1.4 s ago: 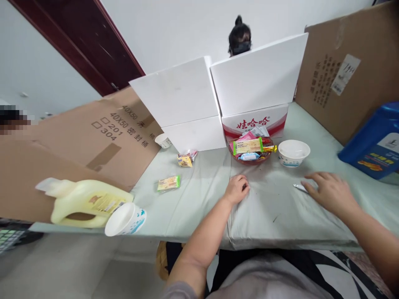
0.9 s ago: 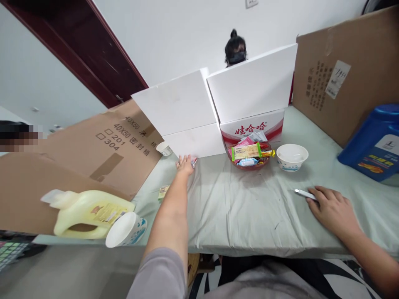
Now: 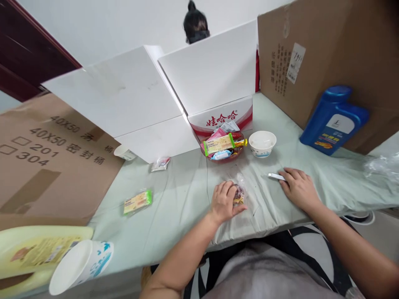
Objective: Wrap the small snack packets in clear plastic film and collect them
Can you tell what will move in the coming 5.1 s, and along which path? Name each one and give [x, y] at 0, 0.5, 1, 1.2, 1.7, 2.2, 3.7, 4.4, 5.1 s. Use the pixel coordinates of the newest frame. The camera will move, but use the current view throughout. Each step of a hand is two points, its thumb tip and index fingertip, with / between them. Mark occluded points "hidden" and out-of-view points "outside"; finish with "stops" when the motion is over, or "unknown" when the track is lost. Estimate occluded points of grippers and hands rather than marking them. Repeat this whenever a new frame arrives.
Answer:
yellow and brown snack packets: [238, 195] [229, 194] [234, 196] [232, 196] [238, 186] [238, 189] [233, 130] [236, 135] [236, 135]
clear plastic film sheet: [240, 193] [231, 192] [236, 196] [236, 196] [236, 183] [233, 188] [236, 195] [231, 193] [241, 202]
white utility knife: [281, 178] [244, 197] [282, 181] [289, 183] stops
left hand: [246, 204]/[238, 190] [233, 201]/[226, 178] [231, 196]/[227, 191] [226, 190]/[219, 190] [213, 182]/[212, 175] [220, 186]/[221, 182] [232, 217]/[228, 181] [222, 190]/[218, 179] [219, 184]/[214, 181]
right hand: [282, 179]/[280, 173] [242, 199]/[236, 190] [278, 182]/[275, 176] [254, 194]/[252, 175] [272, 170]/[267, 167] [251, 185]/[246, 184] [230, 137]/[228, 127] [259, 228]/[244, 208] [248, 172]/[240, 164]

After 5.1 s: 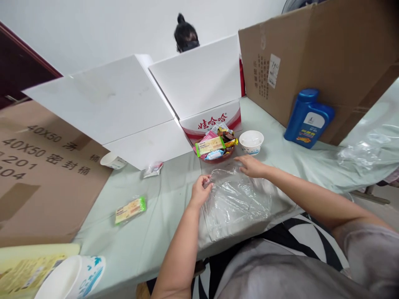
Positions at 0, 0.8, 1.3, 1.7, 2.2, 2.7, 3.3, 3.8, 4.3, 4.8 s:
clear plastic film sheet: [236, 198] [238, 209] [235, 205] [243, 204] [230, 204] [235, 198] [235, 201] [230, 196] [229, 195] [233, 191]
left hand: [213, 184]/[209, 181] [209, 181]/[206, 175] [208, 182]/[208, 175] [232, 203]/[229, 181] [217, 190]/[209, 175] [212, 244]/[210, 214] [207, 234]/[214, 229] [203, 196]/[201, 191] [198, 194]/[194, 190] [229, 206]/[227, 192]
right hand: [240, 169]/[232, 162] [233, 182]/[226, 176] [242, 173]/[235, 169] [241, 167]/[238, 162] [233, 195]/[230, 177] [274, 216]/[261, 205] [275, 210]/[266, 214] [253, 180]/[251, 174] [253, 177]/[252, 173] [255, 175]/[252, 171]

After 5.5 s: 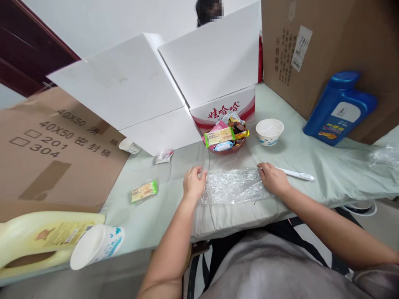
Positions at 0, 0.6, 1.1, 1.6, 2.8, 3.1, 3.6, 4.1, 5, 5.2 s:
clear plastic film sheet: [233, 186] [235, 186] [234, 187] [236, 188] [248, 188] [244, 190] [240, 187] [237, 190] [239, 184] [239, 185]
left hand: [206, 172]/[204, 170] [210, 172]/[207, 170] [205, 174]/[205, 175] [208, 180]/[208, 180] unknown
right hand: [261, 169]/[258, 166] [262, 170]/[258, 166] [263, 170]/[259, 166] [263, 172]/[258, 169] [278, 219]/[275, 214] [275, 212]/[267, 199] [278, 199]/[273, 199] [269, 180]/[268, 181] [258, 186]/[256, 179] [262, 182]/[259, 179]

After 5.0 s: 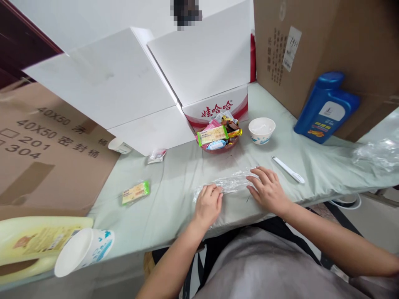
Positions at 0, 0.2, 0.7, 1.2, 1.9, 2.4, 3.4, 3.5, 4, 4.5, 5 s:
clear plastic film sheet: [232, 183] [232, 183] [235, 183] [238, 196] [243, 189] [241, 186] [238, 182] [239, 180] [237, 176] [232, 178] [256, 121]
left hand: [218, 193]/[220, 188] [218, 194]/[219, 190] [216, 196]/[218, 187] [229, 198]/[229, 189] [236, 209]/[241, 195] [239, 211]/[247, 205] [231, 178]/[233, 178] [231, 175]/[233, 175] [228, 174]/[230, 170] [223, 176]/[229, 175] [222, 173]/[226, 173]
right hand: [251, 184]/[249, 176] [254, 180]/[251, 177] [256, 171]/[255, 167] [266, 217]/[256, 214] [237, 174]/[231, 170] [238, 167]/[236, 164] [237, 180]/[232, 174] [238, 177]/[232, 171] [240, 169]/[234, 169] [233, 183]/[230, 179] [255, 123]/[253, 123]

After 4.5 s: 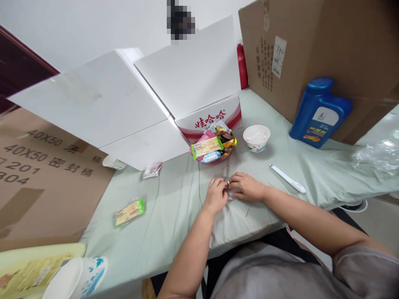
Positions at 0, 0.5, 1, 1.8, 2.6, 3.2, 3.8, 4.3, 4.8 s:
clear plastic film sheet: [230, 189] [250, 129] [255, 138] stops
red and white snack packet: [152, 171] [152, 171] [152, 171] [153, 171] [224, 198] [224, 198] [218, 206] [235, 197] [238, 199]
clear plastic film sheet: [152, 170] [152, 170] [152, 170] [153, 170] [224, 199] [223, 200] [218, 208] [236, 197] [241, 214]
white utility knife: [287, 179] [287, 179] [287, 179] [271, 170] [269, 178] [265, 186] [283, 178] stops
left hand: [221, 189]/[227, 186] [219, 185]/[224, 184] [219, 185]/[224, 184] [160, 173]/[153, 166] [229, 211]/[214, 191] [217, 206]/[213, 197] [208, 201]/[209, 200] [208, 206]/[210, 204] [224, 245]/[226, 243]
right hand: [231, 196]/[228, 191] [249, 132]/[247, 131] [249, 142]/[248, 141] [269, 183]/[268, 175] [272, 180]/[265, 175] [259, 186]/[250, 184] [224, 202]/[218, 196] [261, 183]/[257, 176] [259, 234]/[261, 229]

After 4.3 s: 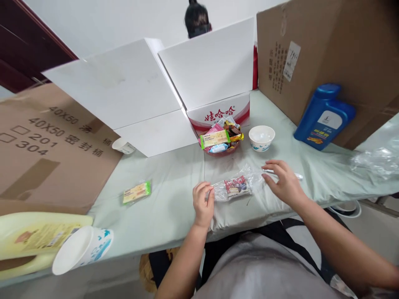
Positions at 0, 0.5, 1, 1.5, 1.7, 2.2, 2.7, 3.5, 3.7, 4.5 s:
red and white snack packet: [237, 187] [239, 189] [248, 193] [246, 193] [246, 193] [246, 193] [210, 126] [219, 126] stops
clear plastic film sheet: [239, 185] [242, 202] [250, 207] [251, 207] [248, 207] [247, 206] [236, 194] [237, 195] [237, 197] [242, 201]
left hand: [212, 192]/[214, 190] [224, 228]/[226, 226] [242, 203]/[241, 188] [228, 199]/[231, 197] [233, 207]/[233, 198] [241, 201]/[244, 187] [211, 131]/[210, 123] [219, 211]/[219, 209] [207, 210]/[209, 214] [211, 214]/[213, 214]
right hand: [264, 175]/[260, 168] [257, 222]/[259, 217] [259, 221]/[256, 212] [270, 195]/[271, 191] [267, 199]/[268, 197] [253, 174]/[249, 171] [252, 174]/[249, 175] [253, 173]/[252, 163] [254, 173]/[250, 165] [283, 211]/[275, 211]

